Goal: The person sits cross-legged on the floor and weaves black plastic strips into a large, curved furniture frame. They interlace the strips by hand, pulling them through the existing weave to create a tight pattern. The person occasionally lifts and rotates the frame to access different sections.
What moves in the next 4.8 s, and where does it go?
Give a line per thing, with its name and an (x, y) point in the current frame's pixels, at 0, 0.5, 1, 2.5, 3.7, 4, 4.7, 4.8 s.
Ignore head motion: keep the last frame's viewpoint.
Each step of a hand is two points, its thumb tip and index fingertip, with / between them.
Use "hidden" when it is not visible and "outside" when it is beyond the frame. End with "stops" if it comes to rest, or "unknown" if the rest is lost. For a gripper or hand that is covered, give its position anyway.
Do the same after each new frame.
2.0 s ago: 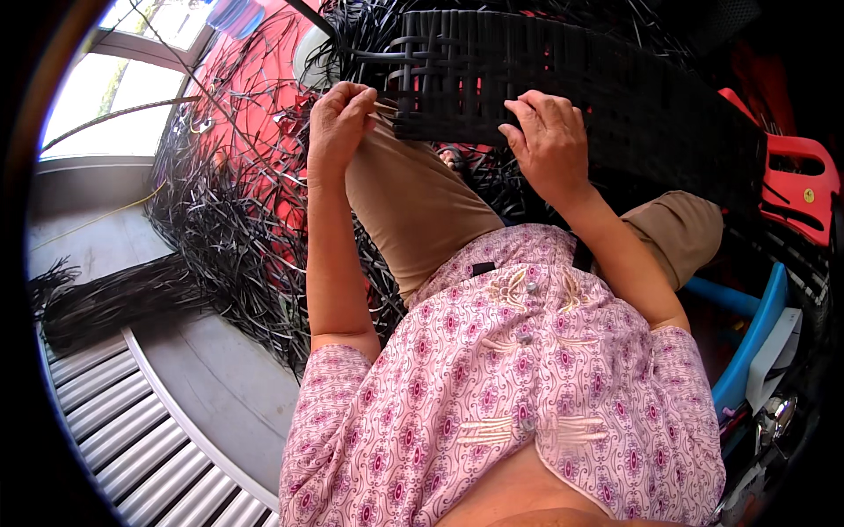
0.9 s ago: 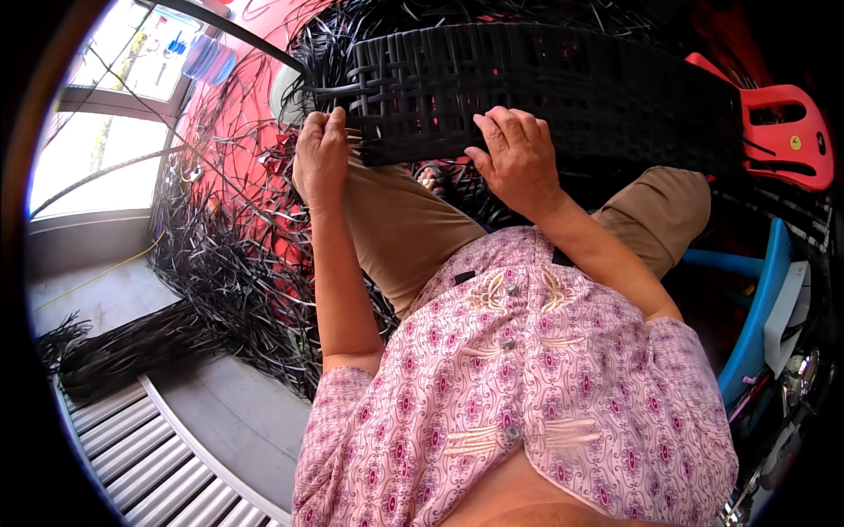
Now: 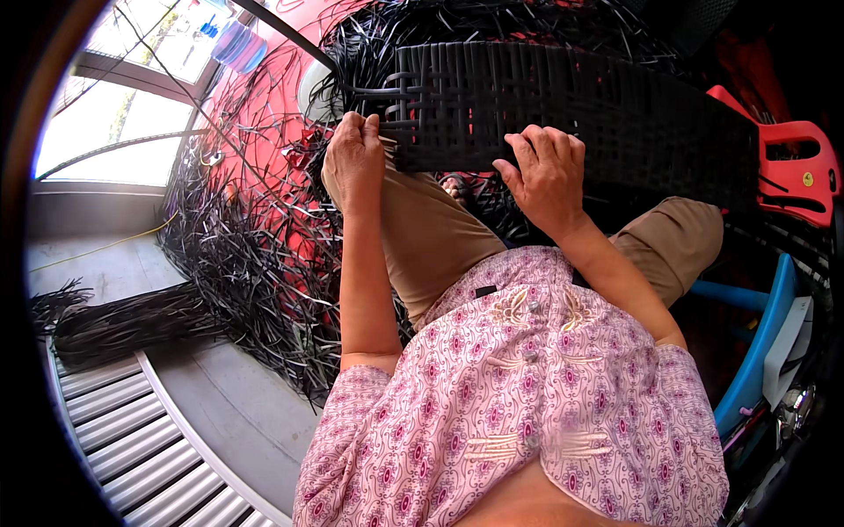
curved black woven furniture frame: (574, 112) (573, 116) (597, 115) (622, 128) (594, 115) (582, 118) stops
left hand: (370, 117)/(361, 133) (368, 125)/(352, 135) (482, 174)/(469, 130) (469, 171)/(458, 132) (467, 174)/(461, 135) (479, 167)/(469, 135) (387, 112)/(384, 116) (381, 112)/(378, 116)
right hand: (501, 163)/(512, 137) (503, 180)/(509, 143) (534, 181)/(548, 141) (650, 195)/(676, 164) (714, 205)/(727, 178) (725, 213)/(743, 193) (717, 208)/(741, 187) (716, 206)/(741, 184)

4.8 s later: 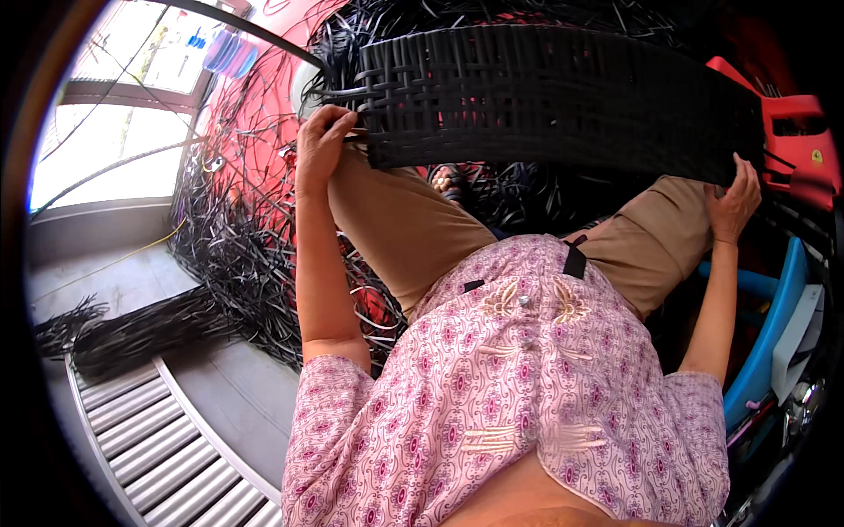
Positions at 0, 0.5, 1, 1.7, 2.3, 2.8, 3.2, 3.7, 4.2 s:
curved black woven furniture frame: (554, 95) (554, 95) (590, 96) (612, 104) (576, 62) (551, 92) (571, 96) (584, 91) (542, 90)
left hand: (356, 115)/(354, 119) (348, 134)/(337, 127) (336, 145)/(334, 152) (367, 119)/(359, 113) (333, 31)/(334, 44) (310, 52)/(286, 55) (603, 187)/(612, 143) (597, 186)/(615, 138) (601, 194)/(609, 136)
right hand: (717, 179)/(740, 154) (713, 175)/(740, 154) (710, 174)/(736, 150) (709, 181)/(740, 163) (662, 167)/(699, 144) (628, 194)/(649, 165) (626, 203)/(658, 168) (663, 192)/(689, 175) (666, 197)/(683, 184)

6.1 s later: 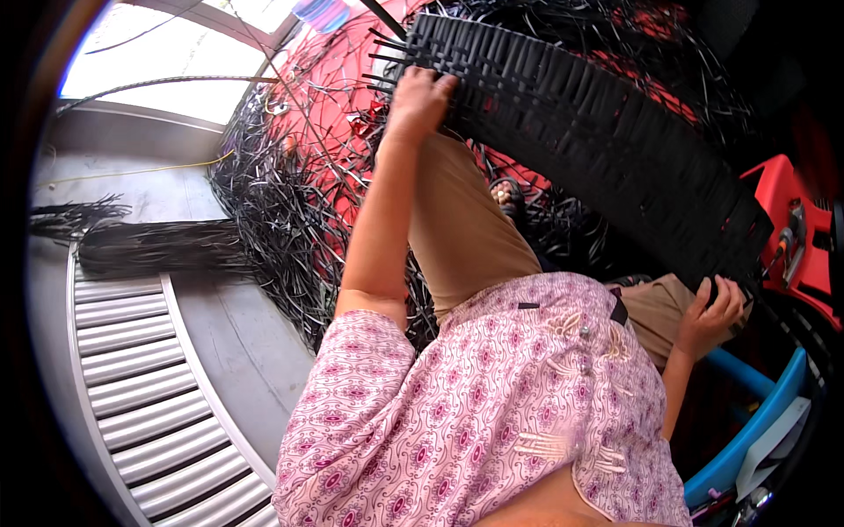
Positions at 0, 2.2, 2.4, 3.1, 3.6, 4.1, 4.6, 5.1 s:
curved black woven furniture frame: (600, 145) (615, 156) (616, 152) (677, 180) (686, 181) (691, 179) (694, 181) (693, 172)
left hand: (450, 79)/(431, 76) (400, 102)/(390, 89) (392, 92)/(378, 83) (684, 237)/(703, 203) (704, 238)/(720, 208) (712, 244)/(722, 209) stops
right hand: (711, 281)/(720, 279) (695, 272)/(730, 265) (705, 286)/(733, 280) (724, 376)/(725, 377) (681, 369)/(685, 367) stops

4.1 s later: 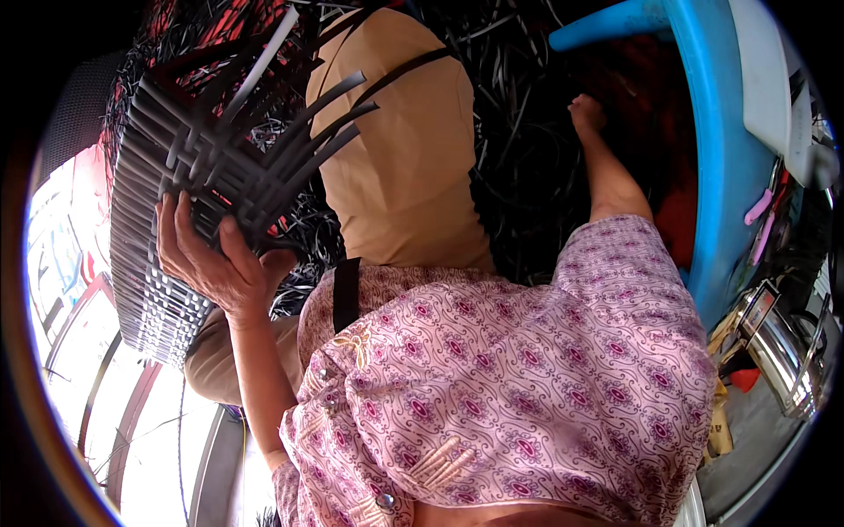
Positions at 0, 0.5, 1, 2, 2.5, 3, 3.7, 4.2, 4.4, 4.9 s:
curved black woven furniture frame: (171, 217) (170, 216) (162, 218) (192, 203) (185, 211) (199, 217) stops
black plastic weaving strip: hidden hidden hidden (584, 137) (563, 198) (281, 262) (215, 266) (249, 281) (255, 273) (264, 280)
left hand: (224, 213)/(182, 191) (223, 213)/(182, 190) (222, 213)/(181, 191) (290, 209)/(223, 168) (295, 239)/(224, 199) (220, 261)/(237, 256) (326, 303)/(343, 277) (226, 296)/(228, 286) (234, 285)/(231, 282) (232, 290)/(226, 284)
right hand: (571, 106)/(574, 102) (577, 104)/(578, 102) (574, 99)/(575, 96) (579, 139)/(568, 137) (537, 258)/(502, 204) (419, 238)/(380, 231) (225, 305)/(229, 294) (277, 282)/(281, 271) (291, 280)/(299, 271) (306, 281)/(323, 278)

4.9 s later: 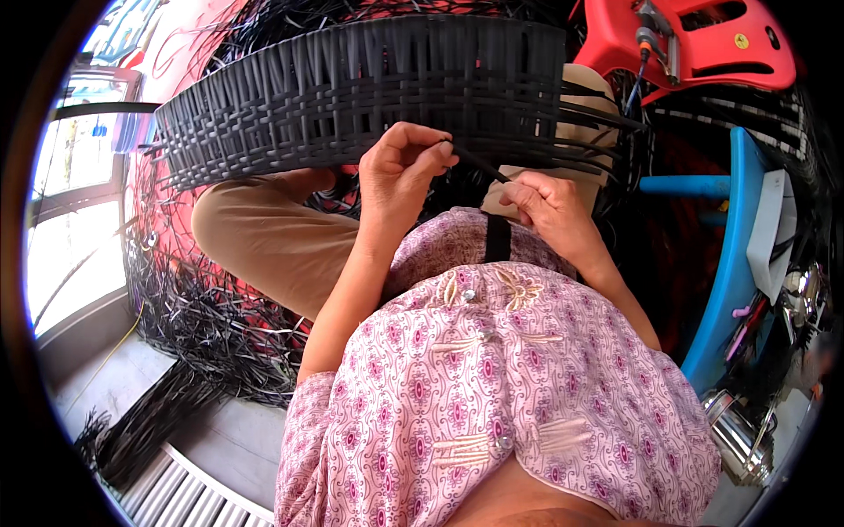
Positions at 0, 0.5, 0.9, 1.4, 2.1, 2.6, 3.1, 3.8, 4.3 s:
black plastic weaving strip: (477, 163) (504, 187) (540, 159) (574, 141) (548, 137) stops
left hand: (445, 146)/(444, 137) (491, 181)/(494, 159) (505, 179)/(505, 159) (480, 130)/(471, 104) (519, 149)/(509, 122) (529, 159)/(507, 121) (531, 161)/(510, 126) (528, 157)/(513, 126) (533, 168)/(514, 124)
right hand: (509, 190)/(508, 200) (516, 198)/(508, 193) (572, 163)/(571, 162) (585, 148)/(583, 148) (552, 133)/(555, 134) stops

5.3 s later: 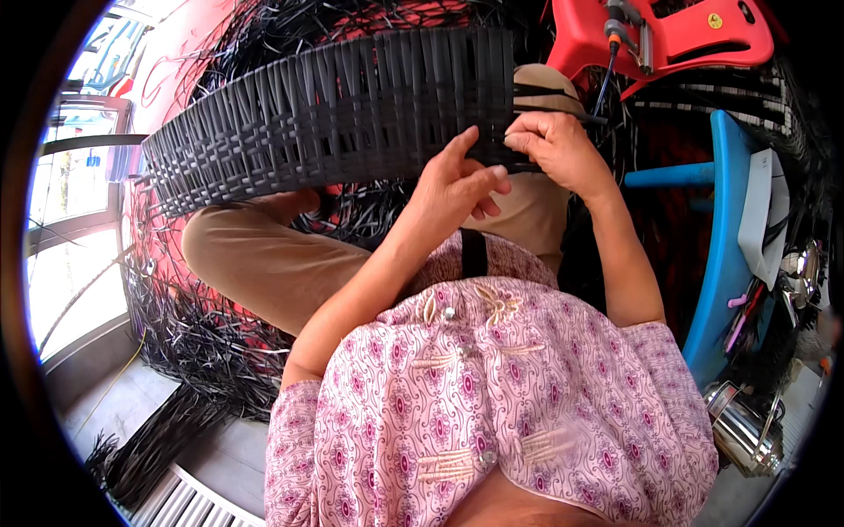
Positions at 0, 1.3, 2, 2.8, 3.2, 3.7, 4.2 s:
curved black woven furniture frame: (332, 113) (340, 112) (353, 108) (348, 107) (337, 109) stops
black plastic weaving strip: (502, 141) (508, 141) (494, 141) (489, 140) (481, 142) (445, 137) (446, 200)
left hand: (499, 172)/(472, 136) (488, 134)/(470, 136) (477, 133)/(468, 130) (473, 141)/(467, 131) (466, 138)/(459, 136) (355, 148)/(358, 153) (424, 203)/(416, 198)
right hand: (511, 139)/(513, 143) (524, 143)/(524, 144) (505, 138)/(509, 141) (499, 133)/(509, 138) (494, 136)/(502, 132) (583, 147)/(582, 134) (461, 208)/(457, 195)

